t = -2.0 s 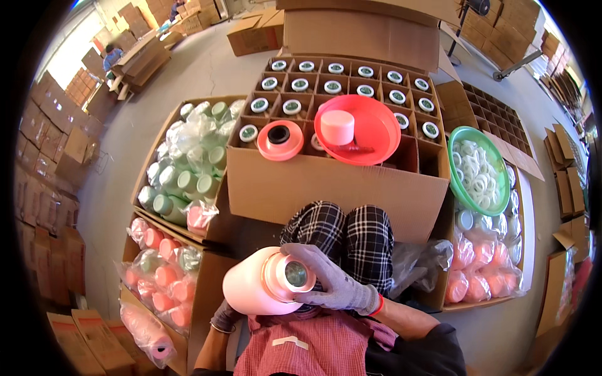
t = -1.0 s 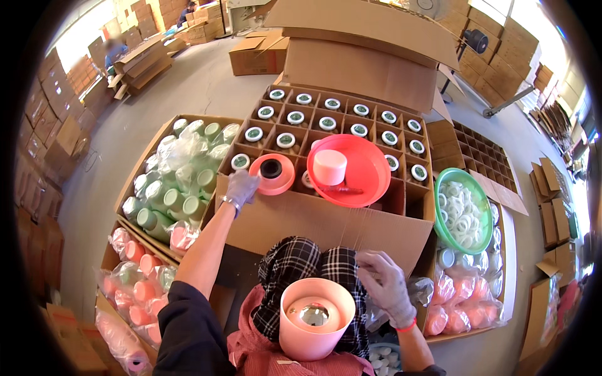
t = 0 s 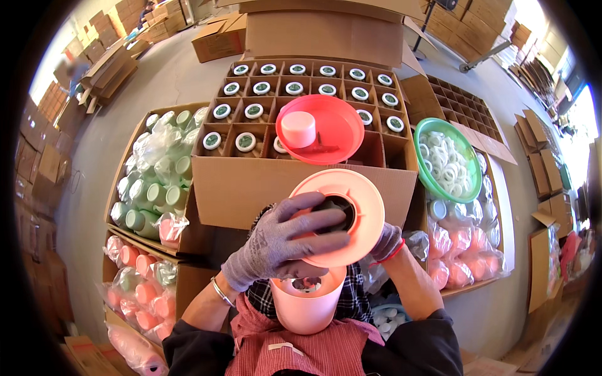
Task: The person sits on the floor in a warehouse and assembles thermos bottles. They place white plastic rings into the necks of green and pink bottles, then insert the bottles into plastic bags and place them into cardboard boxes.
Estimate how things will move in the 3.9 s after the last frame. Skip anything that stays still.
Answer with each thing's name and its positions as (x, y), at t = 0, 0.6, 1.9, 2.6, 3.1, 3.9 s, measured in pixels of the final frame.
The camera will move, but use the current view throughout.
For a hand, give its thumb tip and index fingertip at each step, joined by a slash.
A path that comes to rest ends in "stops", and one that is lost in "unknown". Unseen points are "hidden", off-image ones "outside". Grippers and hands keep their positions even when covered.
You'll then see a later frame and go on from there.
pink thermos body with handle: (307, 301) (310, 296) (329, 319) (347, 275) (331, 249) (260, 225)
pink thermos base with black center: (337, 217) (310, 261) (383, 308) (395, 276) (384, 250) (284, 200)
left hand: (325, 280)/(342, 233) (294, 300)/(312, 264) (303, 296)/(307, 289) (324, 267)/(320, 255) (307, 250)/(314, 236) (210, 210)/(226, 217)
right hand: (313, 248)/(305, 201) (329, 235)/(316, 228) (371, 309)/(362, 281) (378, 248)/(375, 227) (377, 215)/(359, 208) (315, 153)/(316, 142)

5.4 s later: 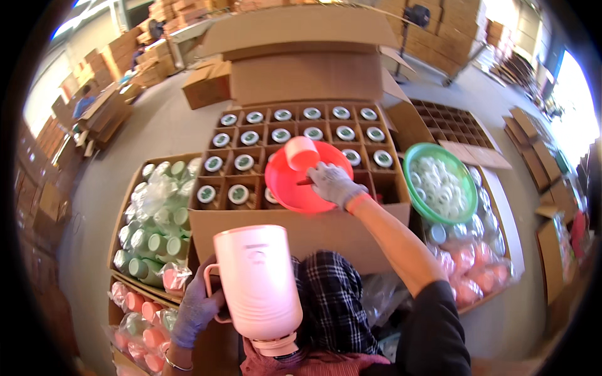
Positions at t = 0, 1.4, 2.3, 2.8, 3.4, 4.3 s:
pink thermos body with handle: (259, 285) (248, 270) (226, 223) (224, 237) (227, 235) (327, 341)
pink thermos base with black center: (249, 231) (208, 257) (178, 231) (150, 262) (161, 245) hidden
pink cup lid: (301, 153) (301, 153) (288, 159) (305, 204) (308, 246) (313, 309)
pale thermos stopper: hidden (351, 298) (277, 205) hidden hidden hidden
left hand: (224, 291)/(219, 260) (264, 313)/(275, 302) (234, 257)/(243, 246) (254, 276)/(247, 263) (246, 278)/(264, 266) (206, 310)/(196, 296)
right hand: (313, 188)/(313, 176) (339, 309)/(361, 268) (279, 158)/(290, 136) (321, 212)/(305, 187) (304, 297)/(333, 220) (296, 316)/(290, 300)

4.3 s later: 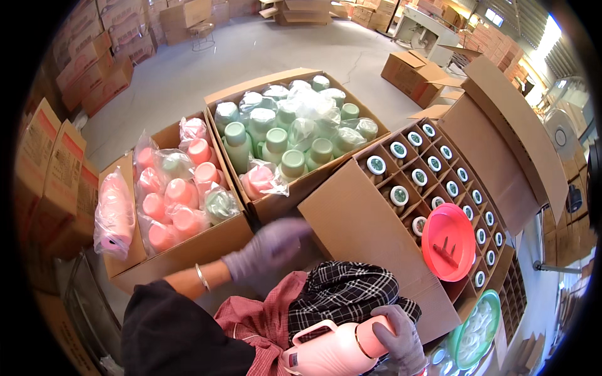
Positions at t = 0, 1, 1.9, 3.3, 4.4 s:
pink thermos body with handle: (327, 352) (324, 343) (324, 343) (278, 312) (244, 153)
pink cup lid: (376, 336) (377, 331) (377, 331) (248, 262) (246, 149)
clear plastic bag: hidden (376, 179) (418, 274) (254, 291) (245, 150)
green thermos body with handle: (239, 150) (239, 150) (239, 150) (239, 150) (234, 136)
left hand: (295, 247)/(305, 230) (380, 228)/(400, 221) (399, 281)/(401, 278) (239, 302)/(252, 300) (240, 129)/(233, 119)
right hand: (372, 333)/(374, 316) (400, 229)/(412, 209) (430, 308)/(447, 302) (309, 374)/(312, 364) (322, 272)/(316, 249)

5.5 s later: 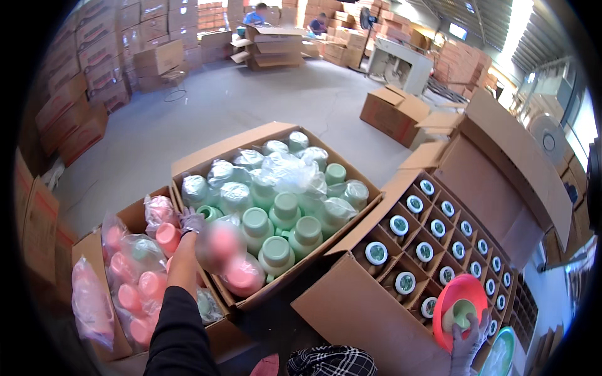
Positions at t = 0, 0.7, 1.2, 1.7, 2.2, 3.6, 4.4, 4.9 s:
green thermos body with handle: (209, 218) (336, 284) outside outside outside outside stops
green thermos base with black center: hidden (401, 264) outside outside outside (415, 271) (435, 292) (435, 292)
silver glass liner with white ring: (492, 327) (492, 327) (492, 327) (492, 327) (492, 327) (495, 329) (500, 328) (498, 361)
left hand: (205, 221)/(201, 216) (231, 313)/(239, 293) outside outside outside (398, 288)/(407, 263) (450, 374)/(454, 366) (473, 361)/(473, 356)
right hand: (456, 331)/(469, 320) outside/(456, 318) outside outside outside (493, 329)/(501, 322) (505, 330)/(520, 316) (514, 370)/(537, 348)

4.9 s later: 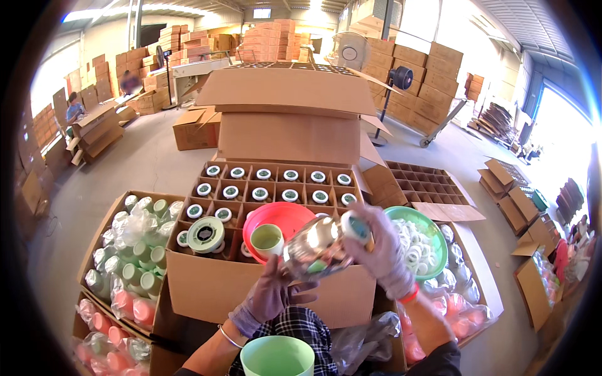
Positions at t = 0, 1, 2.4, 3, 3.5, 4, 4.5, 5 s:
green thermos body with handle: (277, 359) (274, 370) (234, 336) (270, 373) (270, 373) (270, 373) outside outside
green thermos base with black center: (205, 234) (205, 234) (205, 234) (203, 233) (242, 281) (284, 323) (271, 358) outside
silver glass liner with white ring: (320, 246) (254, 354) hidden (272, 366) (272, 366) hidden hidden hidden
left hand: (279, 262)/(302, 258) (254, 371)/(255, 335) (207, 333)/(213, 305) (227, 261)/(222, 239) (224, 295)/(236, 288) (287, 364)/(293, 324) outside/(277, 355) (276, 373)/(277, 366)
right hand: (345, 242)/(354, 208) (318, 371)/(312, 355) outside/(297, 344) (321, 355)/(321, 349) (263, 304)/(246, 281) (286, 326)/(272, 302) (270, 348)/(261, 329) outside/(334, 366)

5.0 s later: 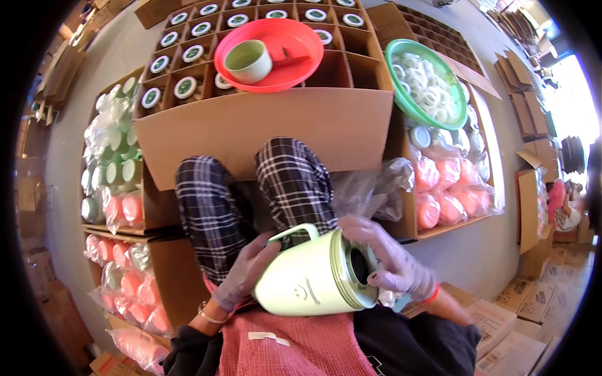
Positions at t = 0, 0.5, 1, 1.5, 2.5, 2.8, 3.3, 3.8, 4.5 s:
red T-shaped wrench: (290, 60) (290, 60) (290, 60) (290, 60) (290, 60) (290, 60) (286, 60) (242, 157) (282, 34)
green thermos body with handle: (303, 277) (281, 300) (299, 265) (303, 262) (241, 227) (204, 212) (192, 201) (190, 199) (198, 196)
green thermos base with black center: (356, 268) (328, 301) (358, 261) (415, 260) (364, 263) (213, 195) (200, 168) (212, 179) (193, 130)
left hand: (271, 244)/(273, 232) (275, 276)/(284, 260) (262, 254)/(266, 235) (237, 208)/(250, 198) (192, 178)/(202, 170) (157, 189)/(164, 179) (156, 182)/(168, 189) (179, 160)/(189, 165) (153, 199)/(145, 173)
right hand: (367, 281)/(344, 233) (331, 341)/(297, 308) (332, 239)/(330, 199) (341, 247)/(320, 181) (319, 181)/(294, 124) (239, 176)/(215, 123) (288, 59)/(288, 52) (258, 181)/(239, 181) (270, 50)/(274, 51)

